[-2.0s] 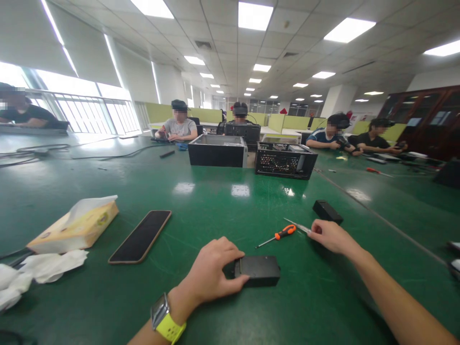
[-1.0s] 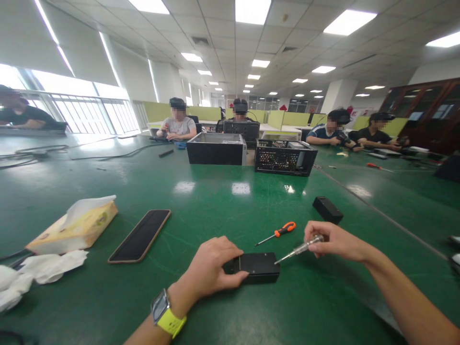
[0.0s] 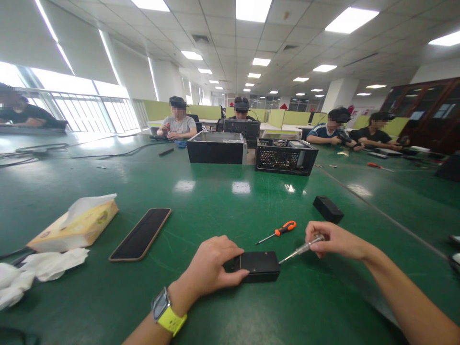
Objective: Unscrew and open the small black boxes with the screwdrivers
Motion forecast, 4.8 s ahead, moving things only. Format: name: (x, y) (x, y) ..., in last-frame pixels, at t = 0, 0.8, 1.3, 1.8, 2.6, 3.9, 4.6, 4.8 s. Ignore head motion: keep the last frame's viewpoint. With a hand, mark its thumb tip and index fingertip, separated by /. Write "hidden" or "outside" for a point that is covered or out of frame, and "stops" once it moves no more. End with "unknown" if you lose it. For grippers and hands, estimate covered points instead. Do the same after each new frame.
clear-handled screwdriver: (302, 249) (292, 260) (290, 262) (292, 260) (284, 266) (283, 265) (278, 260) (277, 261)
right hand: (312, 249)/(312, 244) (303, 265)/(301, 261) (303, 267)/(303, 265) (303, 265)/(302, 263) (295, 274)/(291, 273) (287, 267)/(294, 275) (278, 264)/(291, 278) (275, 266)/(286, 278)

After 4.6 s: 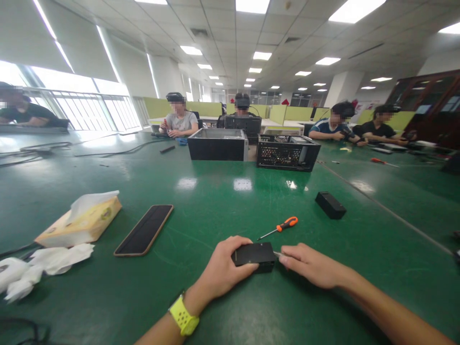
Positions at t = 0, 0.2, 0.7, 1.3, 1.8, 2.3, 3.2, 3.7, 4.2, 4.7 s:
clear-handled screwdriver: (280, 255) (279, 256) (279, 257) (283, 263) (281, 263) (274, 270) (284, 262) (281, 262) (283, 273) (282, 260)
right hand: (280, 258)/(293, 272) (277, 261)/(288, 272) (278, 261)/(290, 275) (277, 268)/(290, 277) (279, 269)/(292, 282) (273, 274)/(280, 283) (283, 265)/(297, 283) (279, 267)/(294, 283) (284, 277)/(301, 292) (283, 264)/(297, 281)

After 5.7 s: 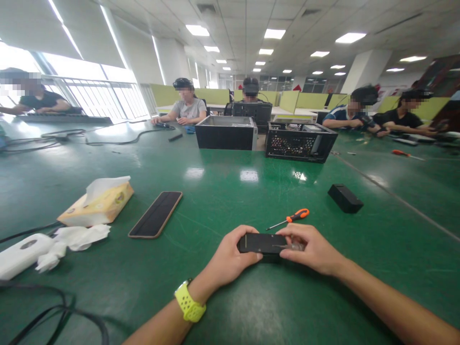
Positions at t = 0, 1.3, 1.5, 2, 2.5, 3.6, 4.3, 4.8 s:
left hand: (259, 256)/(260, 241) (259, 259)/(256, 240) (259, 258)/(257, 240) (261, 258)/(258, 239) (268, 263)/(264, 234) (269, 261)/(263, 243) (264, 256)/(265, 239) (266, 259)/(265, 229)
right hand: (277, 254)/(275, 241) (272, 258)/(271, 238) (273, 258)/(273, 240) (274, 255)/(276, 242) (275, 261)/(275, 240) (280, 264)/(275, 242) (284, 263)/(276, 239) (281, 261)/(274, 241)

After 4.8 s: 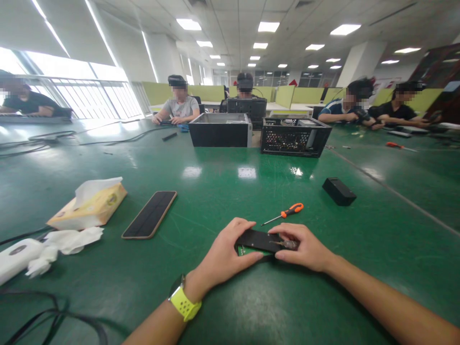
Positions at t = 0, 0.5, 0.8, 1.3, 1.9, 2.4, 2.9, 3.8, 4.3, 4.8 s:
clear-handled screwdriver: (287, 244) (288, 248) (288, 244) (301, 254) (286, 243) (286, 245) (285, 245) (306, 238) (291, 238) (291, 240)
small black box body: (260, 252) (266, 256) (267, 257) (265, 260) (264, 256) stops
left hand: (261, 255)/(259, 225) (266, 258)/(261, 240) (270, 257)/(262, 241) (269, 255)/(262, 242) (268, 255)/(261, 239) (255, 254)/(259, 228) (257, 252)/(256, 239) (260, 253)/(258, 237) (260, 261)/(259, 233) (256, 256)/(259, 236)
right hand: (275, 256)/(269, 237) (280, 257)/(271, 241) (279, 257)/(272, 244) (305, 259)/(309, 262) (285, 249)/(291, 258) (287, 248)/(294, 265) (284, 249)/(294, 261) (300, 247)/(306, 248) (278, 253)/(270, 234) (279, 252)/(272, 236)

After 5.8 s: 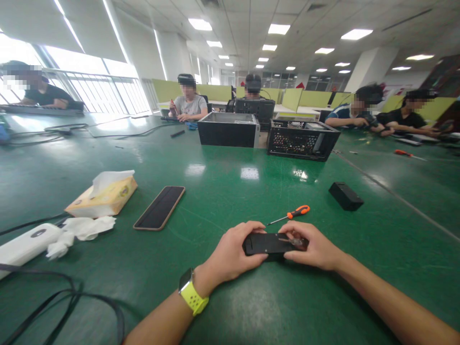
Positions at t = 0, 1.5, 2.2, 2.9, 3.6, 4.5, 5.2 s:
right hand: (285, 256)/(281, 238) (280, 260)/(282, 242) (283, 255)/(281, 240) (282, 262)/(279, 243) (284, 279)/(274, 233) (282, 257)/(281, 242) (275, 251)/(278, 241)

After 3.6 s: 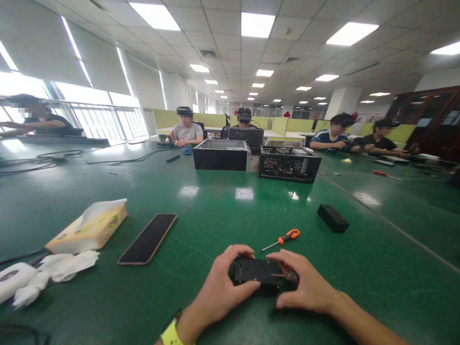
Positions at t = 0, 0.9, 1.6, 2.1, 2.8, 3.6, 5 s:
left hand: (256, 285)/(254, 258) (256, 288)/(257, 262) (260, 283)/(259, 268) (256, 284)/(257, 264) (264, 289)/(267, 268) (266, 296)/(265, 270) (276, 304)/(263, 260)
right hand: (278, 316)/(267, 262) (275, 289)/(274, 272) (268, 283)/(271, 271) (272, 288)/(270, 266) (276, 295)/(271, 268) (279, 293)/(275, 272) (287, 297)/(275, 279)

